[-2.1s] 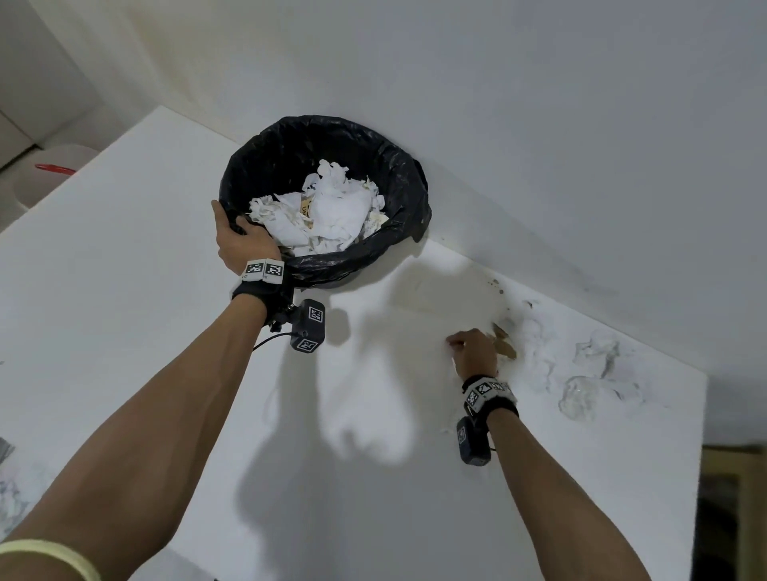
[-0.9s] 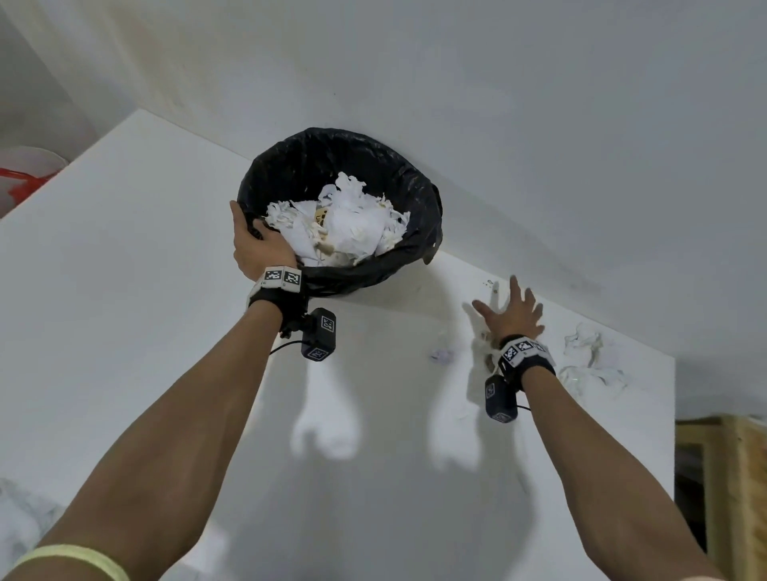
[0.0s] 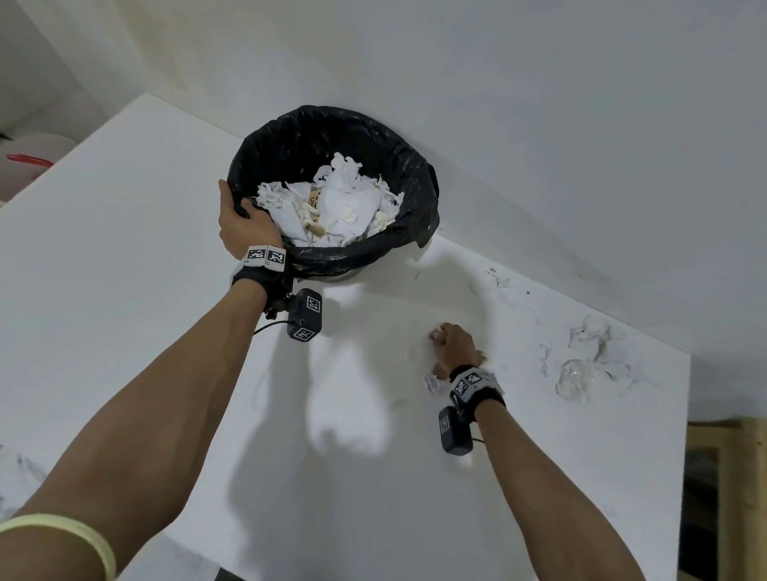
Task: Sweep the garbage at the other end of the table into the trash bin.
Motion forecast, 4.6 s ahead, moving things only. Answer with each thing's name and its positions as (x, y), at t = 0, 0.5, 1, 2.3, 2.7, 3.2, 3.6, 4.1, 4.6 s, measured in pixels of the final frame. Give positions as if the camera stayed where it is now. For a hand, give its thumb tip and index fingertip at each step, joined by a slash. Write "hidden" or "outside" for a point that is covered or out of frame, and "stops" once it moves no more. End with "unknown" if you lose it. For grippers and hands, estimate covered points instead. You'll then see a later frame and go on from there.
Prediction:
trash bin with black liner: (333, 192) (314, 191) (327, 190) (337, 197) (316, 239) (288, 278) (291, 276) (312, 252) (317, 249)
white paper scrap with purple marks: (434, 383) (434, 383) (434, 383) hidden (426, 407) (382, 299) (362, 305) (330, 313) (330, 313)
handful of white paper scraps: (437, 334) (351, 147) hidden hidden hidden hidden hidden hidden hidden
left hand: (240, 203)/(220, 183) (238, 201)/(216, 180) (241, 199)/(219, 178) (242, 211)/(221, 189) (213, 252)/(192, 228) (187, 290)/(165, 265) (189, 289)/(167, 265) (196, 271)/(187, 252) (212, 271)/(190, 249)
right hand: (442, 337)/(436, 336) (376, 176)/(370, 173) (426, 193)/(428, 184) (403, 378)/(417, 334) (428, 417)/(426, 409) (394, 287)/(395, 283) (315, 281)/(323, 252) (413, 345)/(425, 319) (402, 405)/(387, 396)

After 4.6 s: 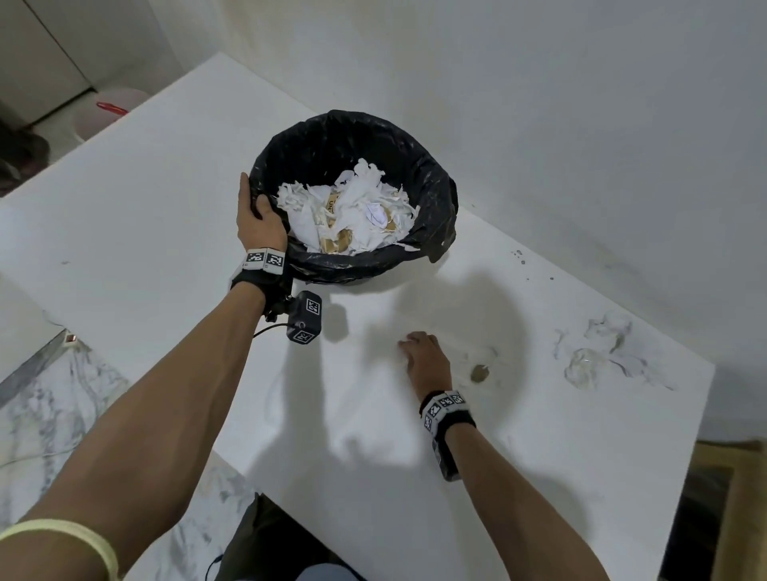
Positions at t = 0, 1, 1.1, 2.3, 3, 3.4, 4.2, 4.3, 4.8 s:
trash bin with black liner: (354, 196) (357, 202) (358, 204) (400, 203) (405, 201) (411, 225) (403, 264) (397, 265) (339, 281)
small brown cardboard scrap: (479, 374) (479, 374) (479, 374) (479, 374) (428, 407) (405, 391) (318, 333) stops
left hand: (260, 200)/(245, 178) (267, 194)/(257, 168) (268, 194)/(260, 167) (316, 181)/(308, 160) (323, 180)/(316, 159) (330, 202)/(325, 177) (316, 254)/(304, 228) (306, 261)/(293, 237) (241, 312)/(220, 292)
right hand: (412, 359)/(399, 349) (433, 388)/(423, 376) (454, 375)/(440, 364) (432, 344)/(438, 324) (423, 411)/(415, 402) (483, 359)/(484, 354) (545, 425)/(582, 418) (539, 455)/(588, 454) (520, 458)/(558, 454)

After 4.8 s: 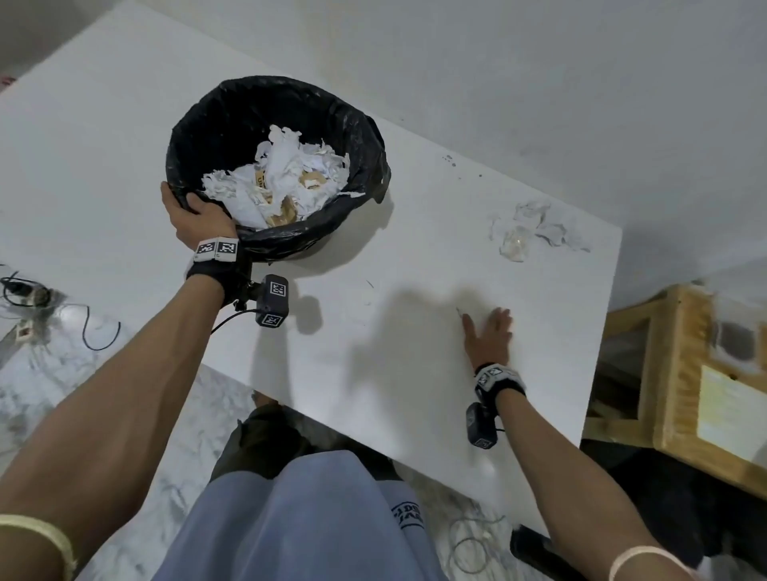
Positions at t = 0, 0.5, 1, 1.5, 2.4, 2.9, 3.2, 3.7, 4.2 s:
trash bin with black liner: (277, 167) (244, 173) (250, 153) (265, 149) (288, 166) (296, 169) (304, 172) (305, 172) (324, 177)
tiny white paper scrap: hidden hidden (366, 301) (383, 320) (360, 188) hidden hidden hidden hidden
left hand: (187, 197)/(164, 184) (146, 201)/(123, 188) (147, 159)/(132, 143) (167, 142)/(157, 125) (201, 153)/(193, 134) (208, 157)/(198, 130) (214, 158)/(205, 130) (214, 163)/(202, 134) (244, 163)/(236, 136)
right hand: (467, 318)/(500, 313) (346, 316)/(379, 294) (370, 311)/(364, 308) (383, 323)/(384, 321) (362, 200)/(363, 191) (404, 264)/(408, 261) (370, 330)/(376, 326) (376, 329)/(382, 328) (420, 217)/(408, 212)

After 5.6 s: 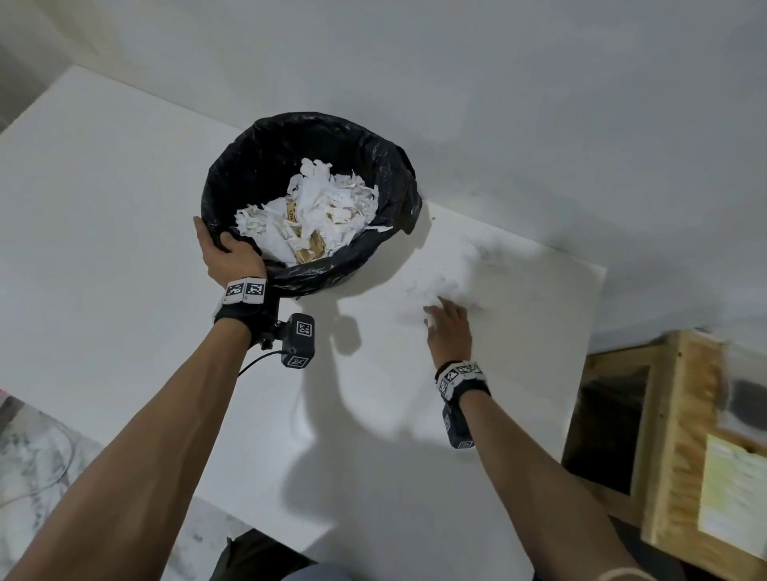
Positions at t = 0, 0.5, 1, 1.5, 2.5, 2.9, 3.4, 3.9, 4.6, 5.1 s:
trash bin with black liner: (310, 202) (297, 210) (250, 184) (219, 148) (270, 164) (277, 193) (295, 212) (295, 210) (299, 193) (261, 199)
bunch of crumpled white paper: (439, 295) (428, 230) (363, 178) (312, 197) (312, 197) (312, 197) hidden hidden hidden hidden
curled white paper scrap: hidden (406, 304) hidden hidden hidden (428, 295) (338, 185) hidden hidden hidden
left hand: (222, 238)/(195, 220) (207, 236)/(184, 219) (160, 207)/(141, 190) (137, 171)/(117, 155) (189, 207)/(162, 196) (190, 235)/(163, 222) (204, 250)/(178, 235) (207, 246)/(180, 231) (212, 228)/(188, 214) (170, 231)/(147, 217)
right hand: (434, 328)/(426, 315) (417, 240)/(423, 222) (248, 201)/(295, 172) (269, 131)/(280, 123) (389, 304)/(393, 287) (428, 296)/(423, 300) (321, 178)/(328, 164) (410, 187)/(409, 174) (436, 308)/(466, 295) (425, 345)/(416, 340)

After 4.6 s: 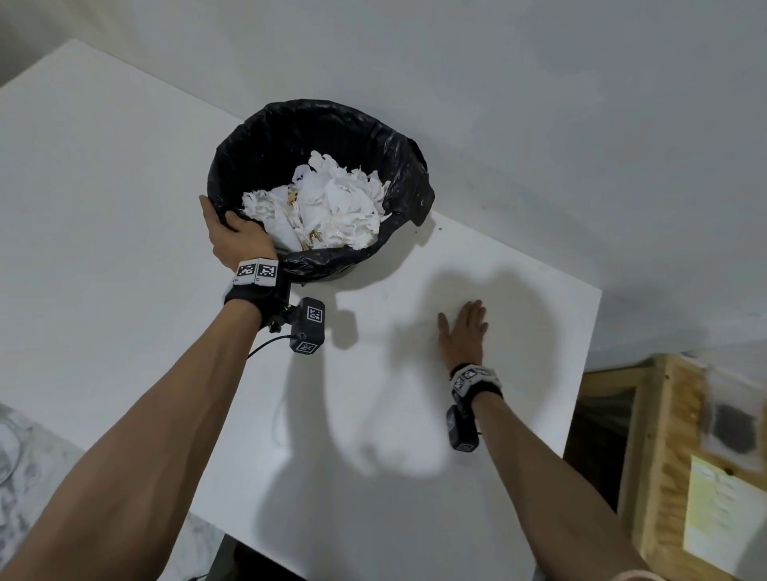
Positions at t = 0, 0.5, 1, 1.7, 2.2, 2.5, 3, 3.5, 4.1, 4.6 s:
trash bin with black liner: (319, 189) (279, 192) (278, 197) (274, 199) (257, 192) (213, 185) (191, 201) (203, 210) (204, 220) (202, 221)
thin white paper strip: hidden (422, 347) (404, 356) (359, 212) hidden hidden hidden hidden hidden hidden
left hand: (226, 216)/(201, 199) (181, 216)/(156, 198) (177, 212)/(155, 191) (177, 205)/(158, 183) (159, 200)/(140, 178) (107, 210)/(81, 190) (83, 246)/(53, 231) (100, 232)/(68, 216) (105, 226)/(83, 195) (109, 223)/(87, 190)
right hand: (441, 317)/(470, 306) (429, 353)/(420, 348) (405, 371)/(402, 360) (377, 228)/(369, 215) (369, 179)/(365, 157) (379, 279)/(390, 262) (372, 321)/(365, 322) (337, 225)/(331, 218) (222, 267)/(227, 260) (231, 270)/(246, 208)

